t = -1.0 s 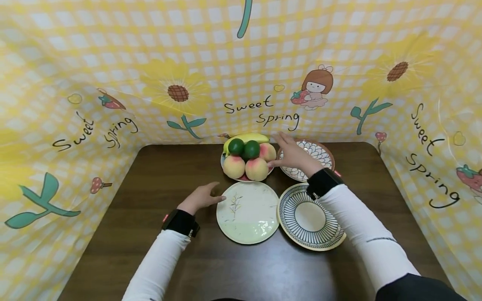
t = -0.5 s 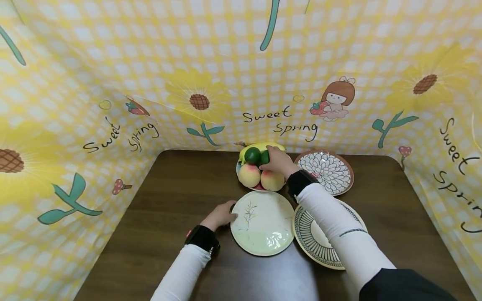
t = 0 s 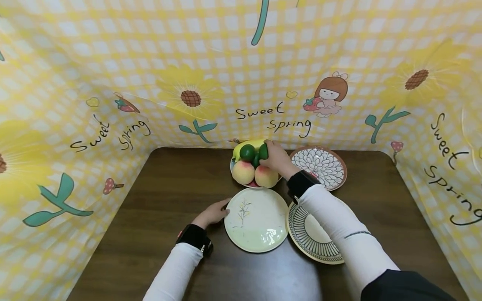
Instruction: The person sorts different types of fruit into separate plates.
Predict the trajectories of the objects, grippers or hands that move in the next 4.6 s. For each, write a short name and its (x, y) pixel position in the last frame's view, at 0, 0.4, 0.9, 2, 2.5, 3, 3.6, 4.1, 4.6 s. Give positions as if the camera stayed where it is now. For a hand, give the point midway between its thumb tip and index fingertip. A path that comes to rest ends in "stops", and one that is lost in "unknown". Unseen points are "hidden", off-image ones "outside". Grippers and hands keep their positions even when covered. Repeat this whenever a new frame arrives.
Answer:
green lime: (264, 151) (269, 191) (270, 206) (275, 201) stops
green lime: (247, 153) (247, 153) (247, 153) (247, 152) (254, 204) (259, 214) stops
green lime: (255, 161) (255, 161) (255, 161) (255, 161) (255, 161) (255, 161) (254, 159) (253, 157) (254, 147)
right hand: (255, 151) (259, 190) (259, 205) (235, 151) (243, 205) (249, 220) (248, 153) (247, 159) (245, 147)

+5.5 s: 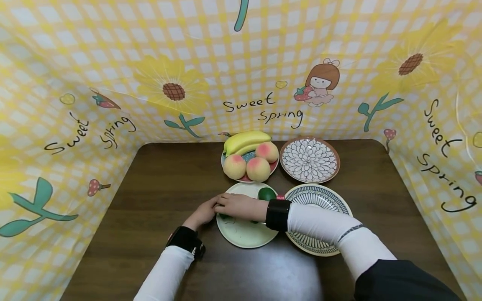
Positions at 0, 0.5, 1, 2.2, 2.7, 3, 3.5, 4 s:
green lime: (224, 212) (228, 215) (235, 211) stops
peach: (235, 166) (235, 166) (235, 166) (235, 166) (236, 167) (238, 167) (235, 165) (309, 194)
right hand: (214, 211) (220, 208) (261, 200) (340, 212) stops

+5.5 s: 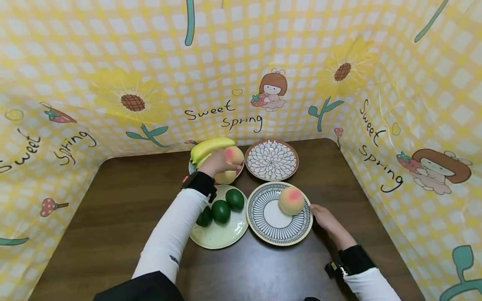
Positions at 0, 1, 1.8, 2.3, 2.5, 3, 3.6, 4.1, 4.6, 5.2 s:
peach: (225, 174) (224, 170) (269, 198) stops
peach: (234, 156) (234, 156) (234, 156) (234, 156) (234, 156) (234, 157) (231, 165) (255, 165) (284, 230) (283, 228)
left hand: (230, 158) (222, 170) (262, 196) (269, 199) (263, 171) (227, 147) (229, 161) (255, 165) (281, 232) (285, 231)

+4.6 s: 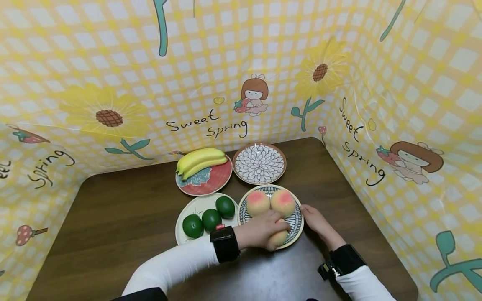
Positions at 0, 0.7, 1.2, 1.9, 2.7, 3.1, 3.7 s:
yellow banana: (200, 156) (200, 156) (200, 156) (203, 154) (203, 156) (202, 155) (256, 152)
left hand: (274, 235) (279, 234) (241, 168) (195, 156) (193, 159) (192, 155) (247, 156)
right hand: (291, 206) (291, 206) (285, 175) (273, 172) stops

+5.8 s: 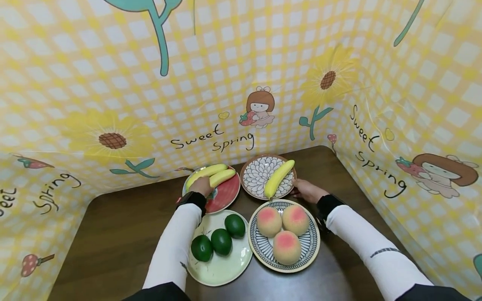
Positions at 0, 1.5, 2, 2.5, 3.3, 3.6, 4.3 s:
yellow banana: (205, 172) (205, 172) (205, 172) (205, 172) (211, 174) (216, 163) (260, 162)

